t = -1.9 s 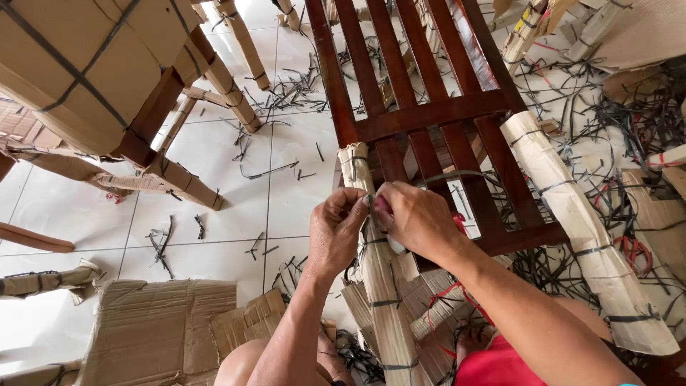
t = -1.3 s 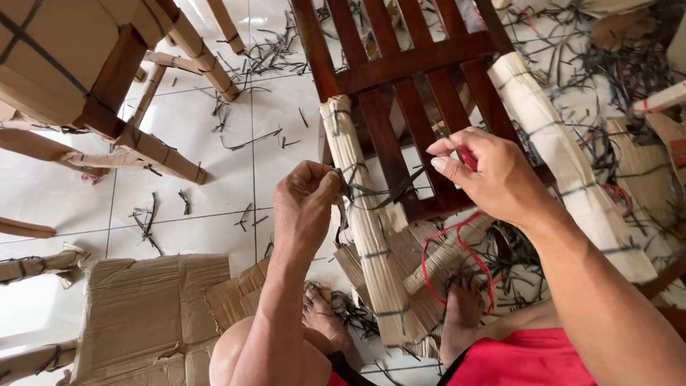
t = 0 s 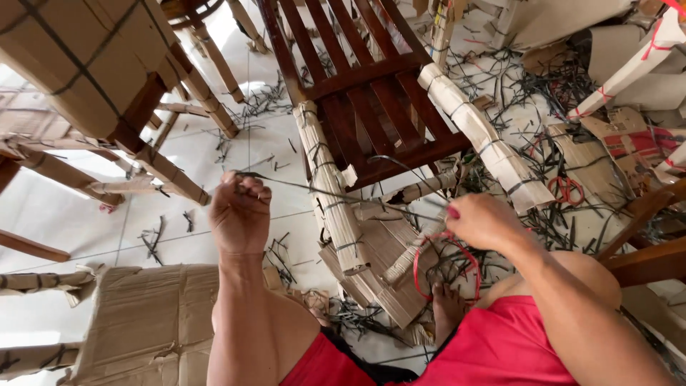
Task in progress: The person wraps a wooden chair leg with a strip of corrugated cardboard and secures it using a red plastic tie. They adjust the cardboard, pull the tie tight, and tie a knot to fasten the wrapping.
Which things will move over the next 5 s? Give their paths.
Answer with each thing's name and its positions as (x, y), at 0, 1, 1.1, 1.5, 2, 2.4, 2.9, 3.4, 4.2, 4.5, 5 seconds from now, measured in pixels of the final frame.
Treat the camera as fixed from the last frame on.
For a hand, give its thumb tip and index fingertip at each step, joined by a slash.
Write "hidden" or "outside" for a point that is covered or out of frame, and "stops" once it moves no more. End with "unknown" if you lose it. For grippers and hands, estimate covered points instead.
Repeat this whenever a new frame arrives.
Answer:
pink utility knife with red string: (451, 212) (442, 197) (462, 186) (499, 181) (584, 177) (678, 239) (682, 226) (661, 198) (621, 147) (574, 165) (490, 134)
long dark gray plastic tie: (386, 182) (388, 170) (388, 178) (402, 189) (466, 172) (567, 188) (556, 196) (557, 173) (560, 124) (505, 147) (440, 111)
left hand: (232, 182)/(234, 183) (348, 197)/(349, 201) (328, 188)/(329, 192) (335, 191)/(306, 185) (339, 201)/(331, 207) (330, 206)/(326, 206) (309, 200)/(303, 206) (308, 187)/(301, 199) (367, 187)/(342, 142) (409, 211)/(407, 171) (429, 303)/(430, 291)
right hand: (451, 225)/(463, 238) (429, 199)/(433, 209) (447, 189)/(447, 201) (485, 174)/(477, 183) (574, 154)/(559, 169) outside outside unknown

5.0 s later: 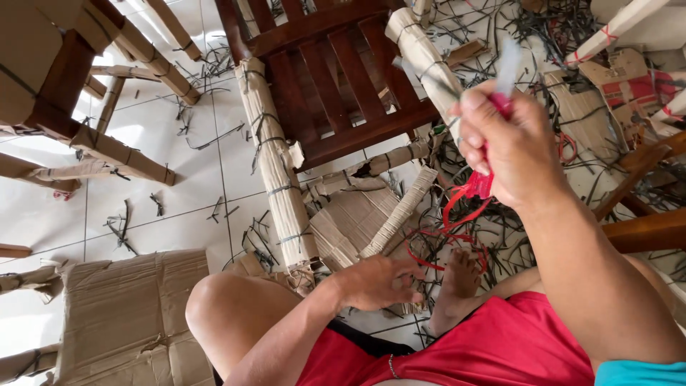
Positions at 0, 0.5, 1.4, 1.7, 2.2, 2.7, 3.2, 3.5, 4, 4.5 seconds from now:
pink utility knife with red string: (497, 113) (390, 233) (396, 220) (406, 216) (443, 216) (437, 212) (429, 226) (427, 216) (421, 211) (404, 218)
long dark gray plastic tie: (434, 81) (401, 266) (396, 243) (398, 225) hidden hidden hidden hidden hidden hidden
corrugated cardboard strip with printed underside: (400, 212) (400, 212) (400, 212) (400, 212) (398, 211) (405, 244) (404, 204) (419, 205) (425, 174) (373, 164)
left hand: (421, 299)/(421, 281) (406, 335)/(402, 316) (369, 259)/(361, 251) (380, 261)/(364, 250) (369, 263)/(367, 263) (373, 331)/(377, 325) (371, 279)/(376, 317) (400, 282)/(413, 318) (399, 274)/(367, 237) (367, 183)/(369, 207)
right hand: (466, 107)/(462, 127) (392, 237)/(400, 244) (397, 219)/(397, 230) (403, 211)/(402, 224) (433, 208)/(433, 214) (423, 198)/(417, 207) (434, 184)/(416, 213) (413, 206)/(414, 218) (407, 213)/(409, 223) (407, 225)/(401, 198)

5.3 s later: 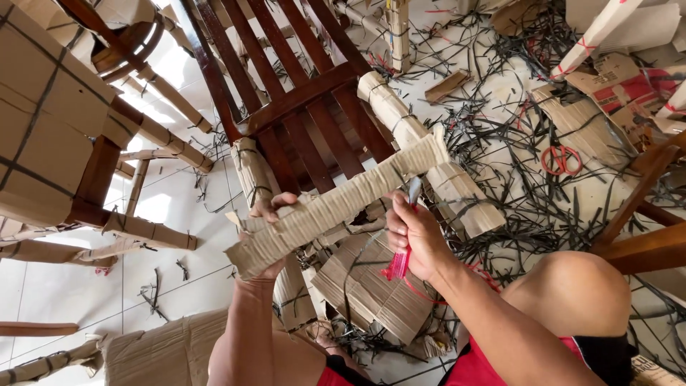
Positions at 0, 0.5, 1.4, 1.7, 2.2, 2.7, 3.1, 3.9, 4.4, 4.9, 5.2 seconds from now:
pink utility knife with red string: (407, 223) (414, 215) (379, 205) (401, 186) (400, 188) (383, 204) (383, 209) (380, 210) (379, 215) (386, 207) (387, 205)
long dark gray plastic tie: (362, 257) hidden hidden hidden hidden hidden (359, 270) (364, 189) (370, 192) (372, 189) (376, 184)
corrugated cardboard strip with printed underside: (341, 204) (359, 209) (334, 191) (349, 182) (349, 190) (377, 119) (355, 132) (358, 119) (360, 152) (360, 116) (349, 118)
left hand: (243, 241)/(273, 219) (280, 226)/(295, 216) (290, 202)/(289, 194) (291, 210)/(292, 214) (293, 242)/(297, 216) (321, 225)/(320, 219) (338, 237)/(333, 228) (330, 213)/(339, 225) (329, 215)/(322, 215) (328, 215)/(328, 214) (331, 222)/(334, 215)
right hand: (399, 194)/(384, 201) (399, 191)/(411, 211) (359, 178)/(373, 195) (385, 166)/(397, 181) (385, 170)/(397, 185) (362, 196)/(370, 210) (351, 202)/(362, 218) (353, 200)/(360, 215) (355, 207)/(361, 220) (364, 197)/(366, 205) (363, 186)/(367, 208)

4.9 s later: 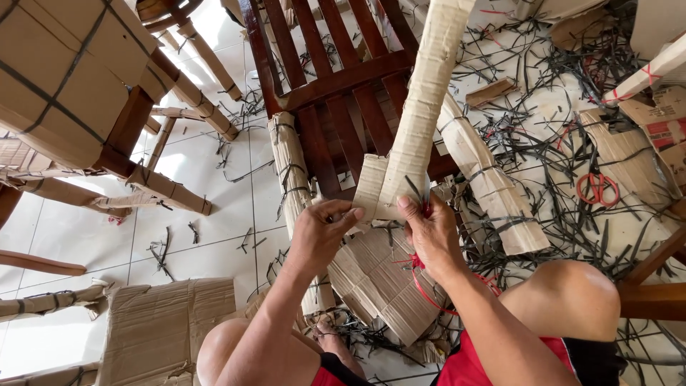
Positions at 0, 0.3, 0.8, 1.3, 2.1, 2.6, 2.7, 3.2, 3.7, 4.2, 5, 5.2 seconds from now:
pink utility knife with red string: (424, 211) (428, 210) (431, 208) (418, 220) (414, 201) (416, 201) (430, 200) (435, 195) (436, 196) (442, 194) stops
long dark gray plastic tie: (413, 190) (420, 186) (393, 240) (387, 232) (377, 220) (381, 216) (391, 252) hidden hidden hidden hidden hidden
corrugated cardboard strip with printed underside: (420, 113) (409, 113) (389, 147) (403, 141) (402, 179) (394, 182) (398, 180) (389, 183) (397, 177) stops
left hand: (364, 209)/(363, 208) (367, 217)/(370, 210) (375, 210)/(378, 214) (364, 217)/(349, 196) (311, 187)/(322, 168) (354, 217)/(348, 170) (348, 218)/(350, 171) (350, 212)/(329, 175) (353, 209)/(336, 172) (357, 214)/(341, 179) (366, 210)/(350, 196) (366, 212)/(352, 184)
right hand: (403, 196)/(402, 205) (406, 185)/(405, 208) (406, 198)/(414, 222) (383, 208)/(409, 194) (395, 181)/(399, 200) (397, 181)/(396, 195) (412, 175)/(410, 189) (418, 176)/(416, 191) (424, 174)/(417, 190) (432, 172)/(426, 190) stops

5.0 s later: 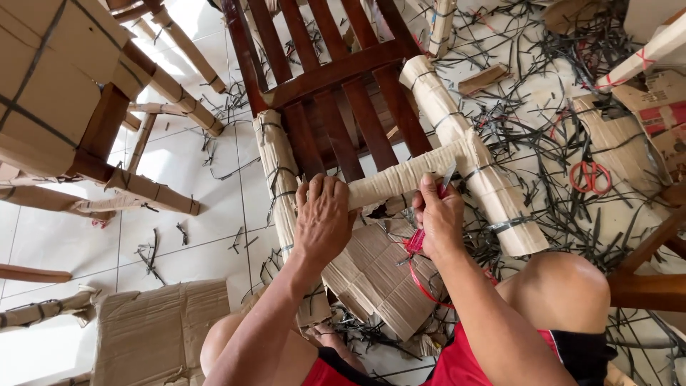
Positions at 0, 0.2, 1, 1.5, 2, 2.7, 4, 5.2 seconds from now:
pink utility knife with red string: (439, 193) (441, 193) (468, 193) (465, 197) (476, 193) (457, 208) (459, 184) (442, 185)
corrugated cardboard strip with printed underside: (400, 178) (397, 179) (414, 171) (403, 205) (412, 216) (408, 237) (375, 194) (375, 182)
left hand: (360, 214)/(343, 199) (360, 216)/(345, 188) (439, 172)/(432, 169) (411, 158)/(416, 176) (441, 171)/(428, 193) (425, 177)/(412, 200) (321, 204)/(293, 183) (352, 217)/(338, 187)
right hand: (428, 171)/(423, 191) (428, 171)/(425, 190) (454, 173)/(444, 191) (454, 178)/(440, 185) (462, 168)/(455, 189) (423, 197)/(426, 173) (443, 165)/(438, 180) (440, 186)/(435, 159)

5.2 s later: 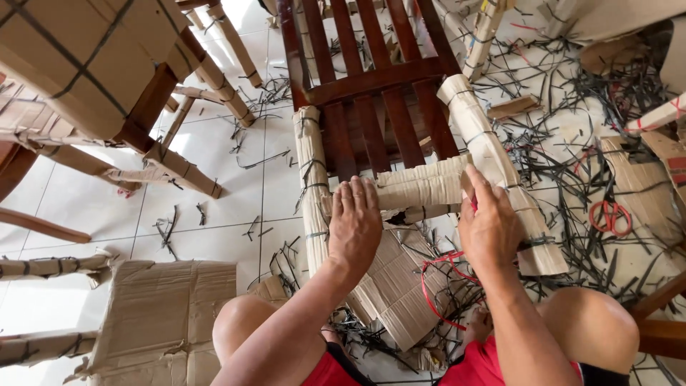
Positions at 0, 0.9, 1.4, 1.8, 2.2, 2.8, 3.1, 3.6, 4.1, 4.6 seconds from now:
pink utility knife with red string: (471, 197) (476, 199) (567, 198) (599, 203) (499, 205) (481, 193) (482, 192) (481, 190) (481, 190) (475, 191)
corrugated cardboard strip with printed underside: (405, 187) (388, 194) (388, 195) (392, 196) (401, 195) (408, 195) (410, 196) (408, 196) (403, 197) (401, 195)
left hand: (377, 217)/(368, 187) (458, 199)/(454, 160) (457, 195)/(454, 167) (461, 197)/(462, 158) (470, 196)/(468, 170) (363, 186)/(350, 177) (364, 212)/(365, 192) (364, 220)/(368, 207) (347, 209)/(345, 186) (354, 206)/(361, 166)
right hand: (468, 199)/(467, 172) (468, 194)/(466, 170) (585, 161)/(544, 183) (567, 190)/(559, 201) (484, 201)/(485, 179) (459, 193)/(475, 171) (460, 190)/(476, 172) (458, 187)/(475, 173) (456, 189)/(471, 175) (455, 192)/(471, 180)

